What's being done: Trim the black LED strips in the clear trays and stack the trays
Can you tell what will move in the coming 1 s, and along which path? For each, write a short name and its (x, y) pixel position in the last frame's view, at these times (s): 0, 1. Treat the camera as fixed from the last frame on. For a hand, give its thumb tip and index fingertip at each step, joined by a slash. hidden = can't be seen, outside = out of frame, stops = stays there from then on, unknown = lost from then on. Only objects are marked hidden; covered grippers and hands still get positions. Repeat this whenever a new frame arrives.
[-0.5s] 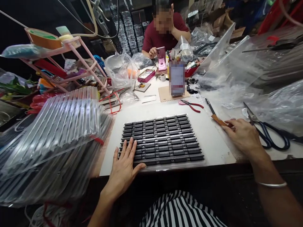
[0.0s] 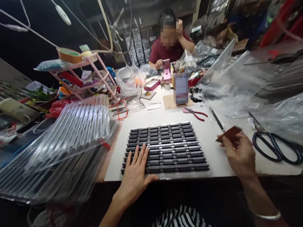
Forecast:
flat orange-brown scraper card: (229, 134) (210, 137)
left hand: (156, 174)/(148, 148) (159, 162)/(151, 142)
right hand: (224, 137)/(230, 135) (218, 141)/(215, 131)

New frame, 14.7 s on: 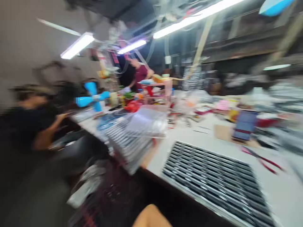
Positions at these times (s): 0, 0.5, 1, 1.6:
clear tray of black LED strips: (213, 180) (213, 180) (213, 180) (211, 171)

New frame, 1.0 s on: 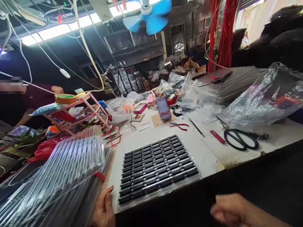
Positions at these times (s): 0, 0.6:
left hand: (110, 194)/(111, 189) (116, 177)/(118, 173)

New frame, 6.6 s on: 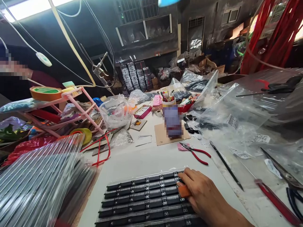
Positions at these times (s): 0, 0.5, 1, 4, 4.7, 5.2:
clear tray of black LED strips: (149, 205) (149, 205) hidden outside outside outside
flat orange-brown scraper card: (184, 190) (183, 190) (194, 156) (202, 159) stops
right hand: (185, 182)/(180, 183) (191, 189)/(182, 186) (194, 163)/(192, 155) outside outside outside

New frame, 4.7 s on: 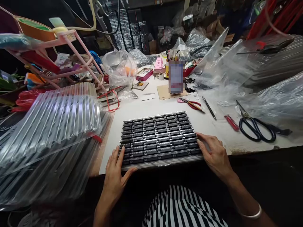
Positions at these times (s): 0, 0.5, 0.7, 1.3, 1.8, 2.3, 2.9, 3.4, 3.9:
clear tray of black LED strips: (159, 139) (158, 138) (159, 138) (159, 140) (160, 140) (160, 145) (157, 135) (158, 134) (159, 133)
left hand: (133, 164)/(123, 147) (133, 163)/(121, 145) (133, 163)/(119, 145) (134, 166)/(118, 148) (137, 169)/(123, 142) (134, 176)/(116, 154) (130, 161)/(112, 143) (129, 161)/(117, 141) (134, 158)/(124, 141)
right hand: (199, 141)/(196, 134) (199, 140)/(196, 133) (200, 140)/(197, 133) (199, 142)/(196, 134) (198, 143)/(196, 135) (197, 169)/(198, 145) (193, 150)/(196, 130) (192, 153)/(193, 130) (197, 136)/(194, 126)

